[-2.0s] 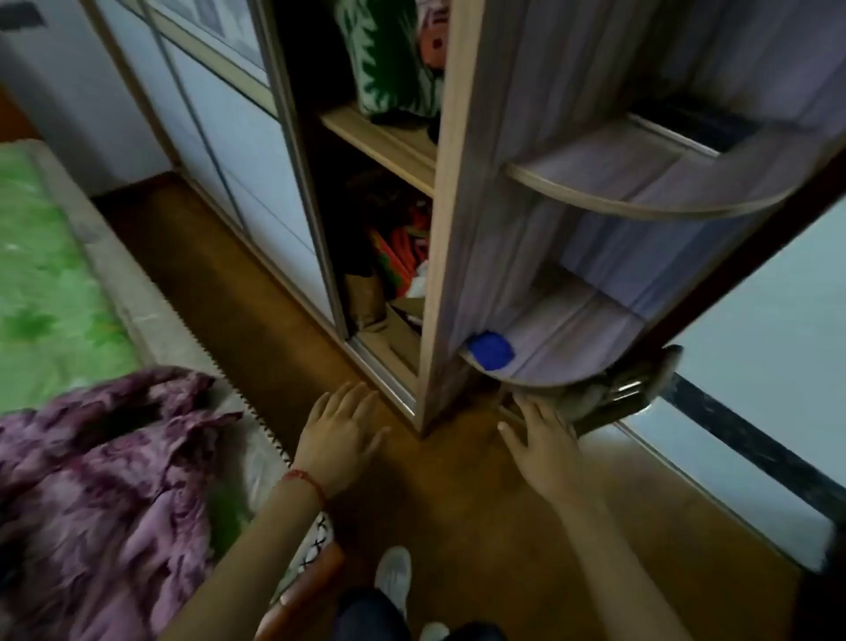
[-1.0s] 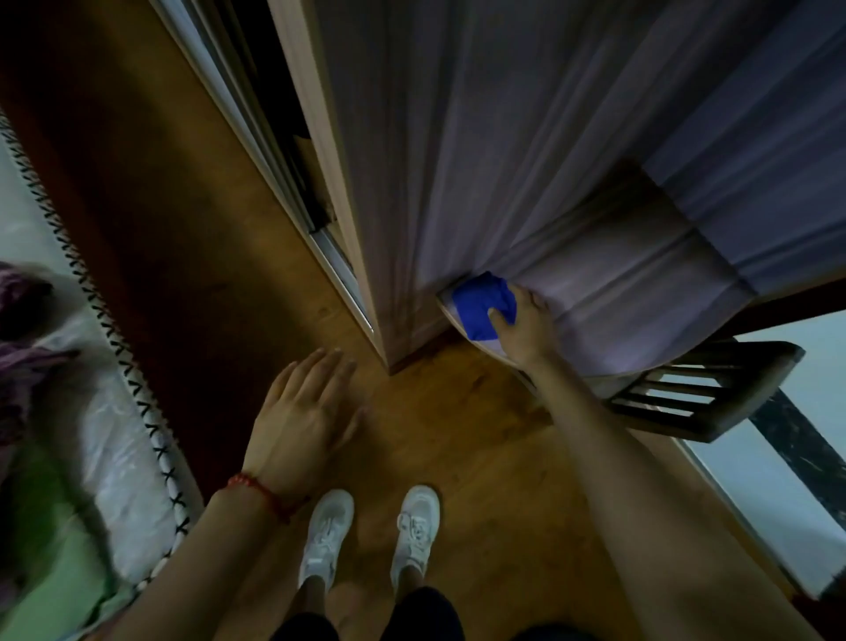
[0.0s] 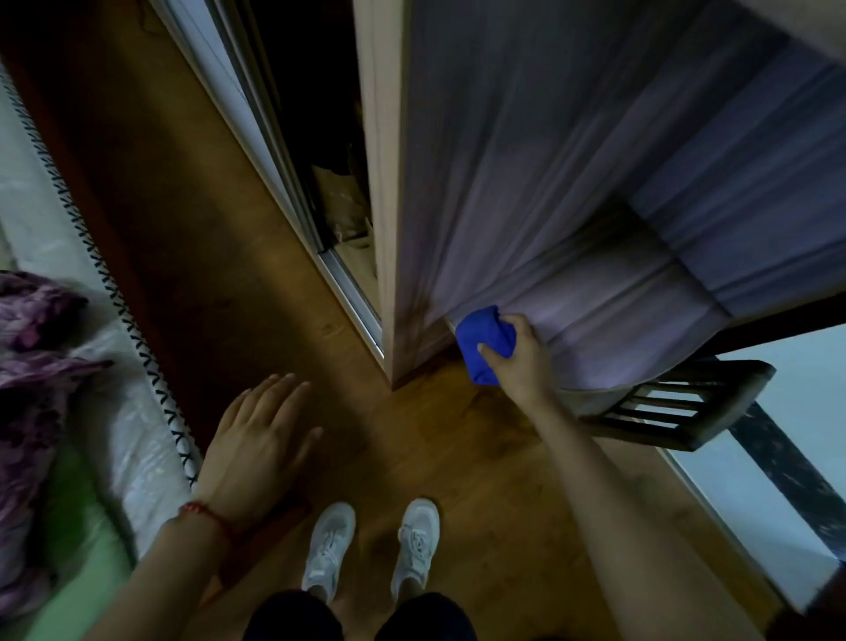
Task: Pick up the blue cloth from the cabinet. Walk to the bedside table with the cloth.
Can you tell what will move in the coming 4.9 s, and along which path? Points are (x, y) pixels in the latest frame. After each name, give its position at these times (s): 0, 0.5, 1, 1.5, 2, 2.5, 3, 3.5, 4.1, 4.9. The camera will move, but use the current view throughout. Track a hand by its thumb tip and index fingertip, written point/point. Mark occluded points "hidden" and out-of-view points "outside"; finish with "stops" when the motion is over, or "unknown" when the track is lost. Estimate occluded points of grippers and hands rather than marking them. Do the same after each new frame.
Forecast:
blue cloth: (485, 344) (367, 413) (174, 455) outside hidden hidden hidden hidden hidden hidden
left hand: (322, 410)/(298, 394) (117, 497)/(135, 455) outside outside unknown
right hand: (481, 343)/(497, 321) (359, 424)/(373, 372) (156, 471)/(143, 408) outside unknown

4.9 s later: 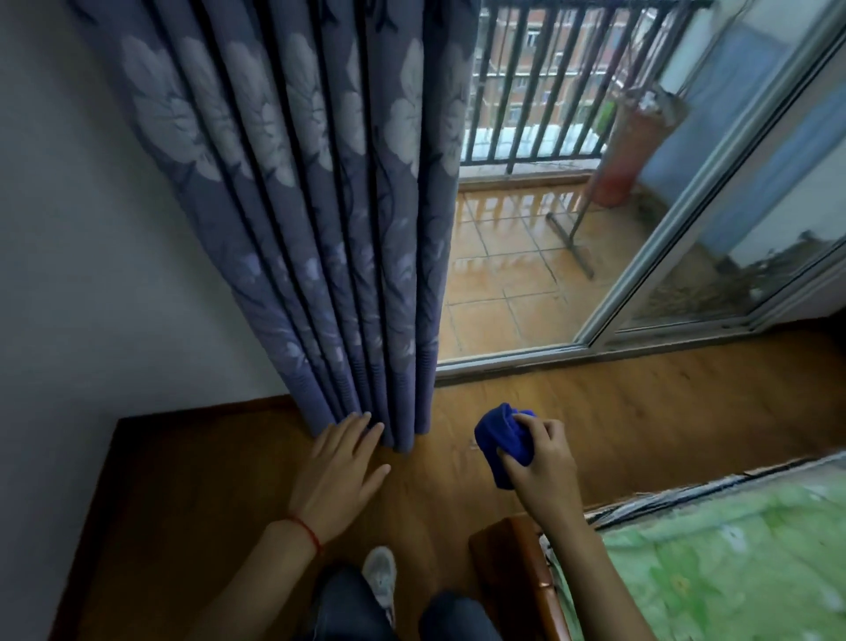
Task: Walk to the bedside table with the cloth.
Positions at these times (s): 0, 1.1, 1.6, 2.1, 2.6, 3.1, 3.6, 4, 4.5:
blue cloth: (505, 443) (720, 416) (805, 371) outside outside outside outside outside outside
left hand: (386, 443)/(369, 441) (639, 327)/(634, 321) (716, 290)/(727, 283) outside outside outside outside outside outside
right hand: (502, 449)/(513, 412) (721, 412)/(745, 413) (802, 370)/(837, 374) outside outside outside outside outside outside

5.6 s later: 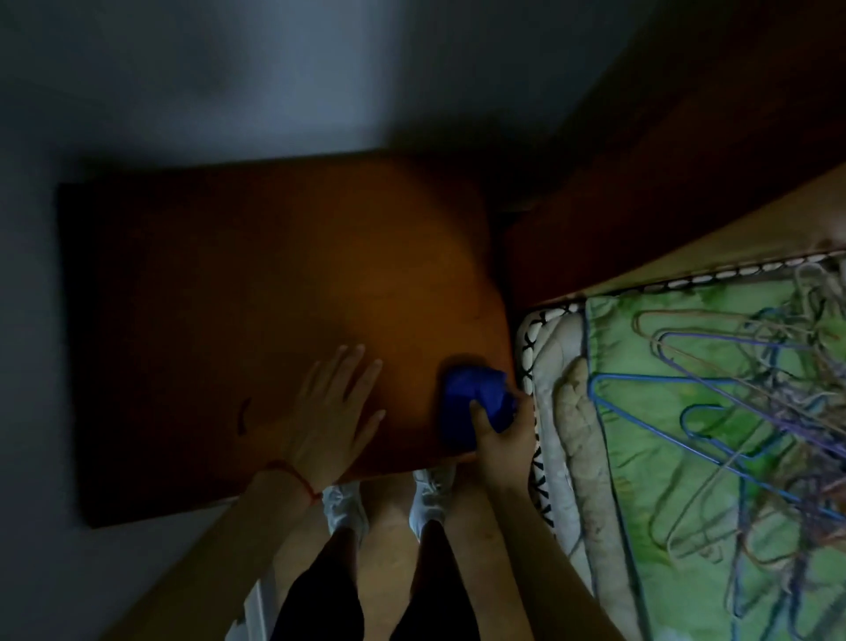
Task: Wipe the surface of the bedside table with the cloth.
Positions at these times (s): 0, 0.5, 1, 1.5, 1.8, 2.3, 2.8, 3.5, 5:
blue cloth: (476, 402) (472, 400) (479, 417) (476, 418) (479, 367) (468, 326) (455, 267) (440, 162) (434, 268)
left hand: (383, 390)/(369, 364) (389, 386)/(380, 351) (385, 390)/(381, 350) (382, 393)/(380, 348) (382, 393)/(380, 348) (394, 330)/(382, 292) (394, 309)/(381, 276) (392, 320)/(382, 276) (391, 320)/(382, 274)
right hand: (471, 400)/(501, 382) (457, 389)/(479, 365) (456, 406)/(496, 397) (461, 404)/(494, 395) (464, 360)/(501, 346) (455, 321)/(489, 307) (436, 258)/(467, 240) (417, 158)/(457, 134) (409, 269)/(446, 240)

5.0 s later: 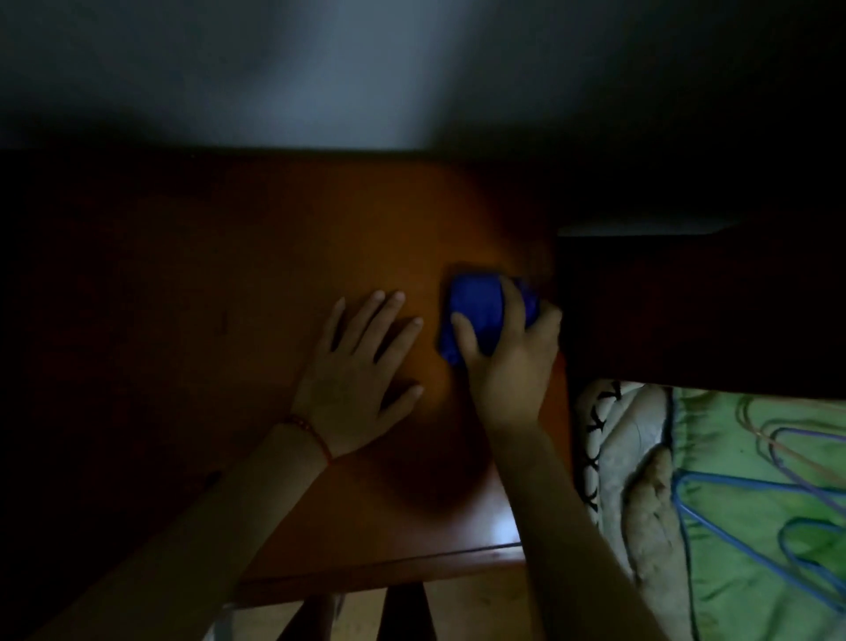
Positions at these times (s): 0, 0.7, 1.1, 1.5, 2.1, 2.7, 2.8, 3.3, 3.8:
blue cloth: (484, 315) (482, 440) (482, 532) (449, 548) (433, 527) (418, 383) (425, 303) (430, 238) (422, 172)
left hand: (421, 376)/(413, 313) (409, 495)/(396, 435) (405, 499)/(392, 439) (378, 535)/(363, 470) (369, 531)/(351, 467) (358, 460)/(348, 405) (357, 461)/(349, 405) (346, 374)/(337, 323) (349, 378)/(340, 327)
right hand: (453, 314)/(502, 279) (449, 438)/(497, 398) (455, 535)/(499, 486) (424, 557)/(466, 501) (403, 528)/(450, 479) (387, 383)/(437, 341) (393, 303)/(444, 263) (400, 235)/(449, 200) (396, 165)/(442, 131)

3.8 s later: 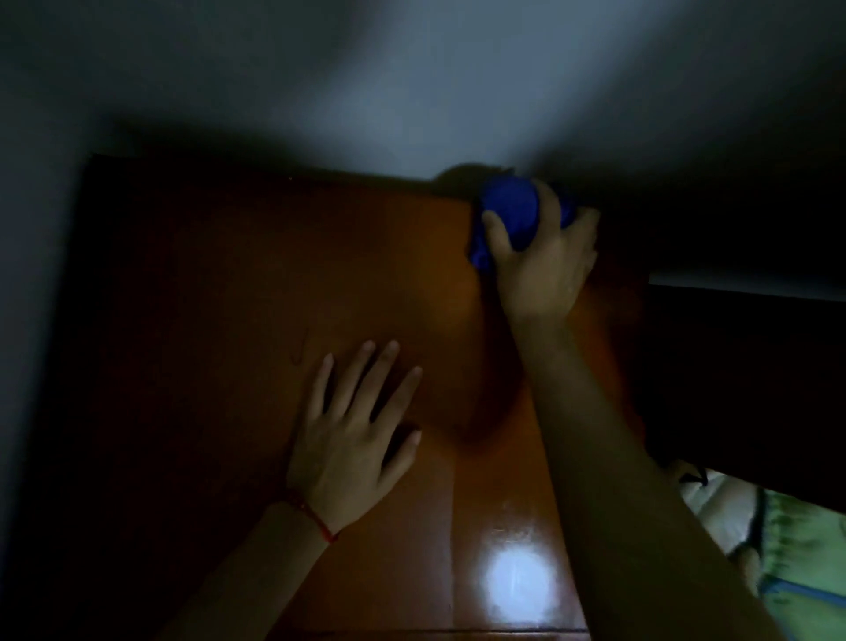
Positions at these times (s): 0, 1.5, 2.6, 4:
blue cloth: (517, 218) (452, 373) (396, 614) (397, 357)
left hand: (416, 424)/(410, 366) (376, 549)/(369, 482) (320, 610)/(305, 548) (319, 443)/(305, 385)
right hand: (492, 210)/(543, 179) (419, 376)/(471, 332) (363, 625)/(415, 565) (365, 356)/(414, 314)

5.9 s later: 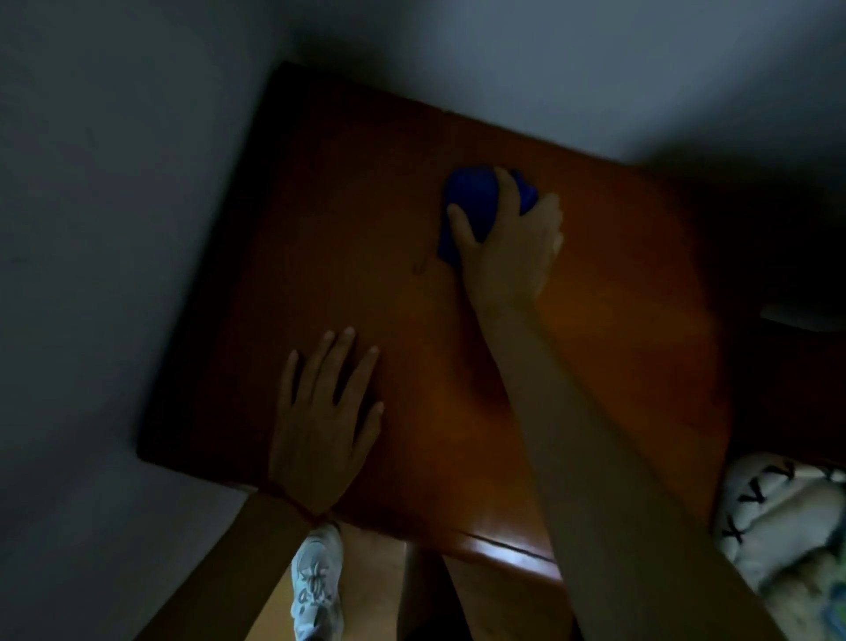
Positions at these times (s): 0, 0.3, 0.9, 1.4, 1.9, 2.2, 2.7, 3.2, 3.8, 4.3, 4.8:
blue cloth: (482, 210) (452, 326) (424, 375) (387, 448) (348, 476) (388, 369) (400, 321) (440, 208) (434, 130) (397, 212) (367, 263)
left hand: (384, 386)/(372, 338) (370, 408)/(361, 355) (346, 474)/(345, 417) (334, 474)/(332, 418) (292, 463)/(284, 413) (307, 439)/(301, 387) (336, 365)/(326, 314) (375, 266)/(361, 219) (371, 265)/(361, 220) (334, 311)/(310, 268) (310, 354)/(284, 310)
right hand: (452, 204)/(501, 167) (421, 318)/(470, 279) (396, 371)/(451, 339) (355, 451)/(408, 407) (315, 473)/(372, 424) (357, 367)/(411, 331) (372, 315)/(419, 274) (411, 206)/(453, 165) (406, 129)/(447, 79) (366, 220)/(391, 169) (333, 267)/(359, 213)

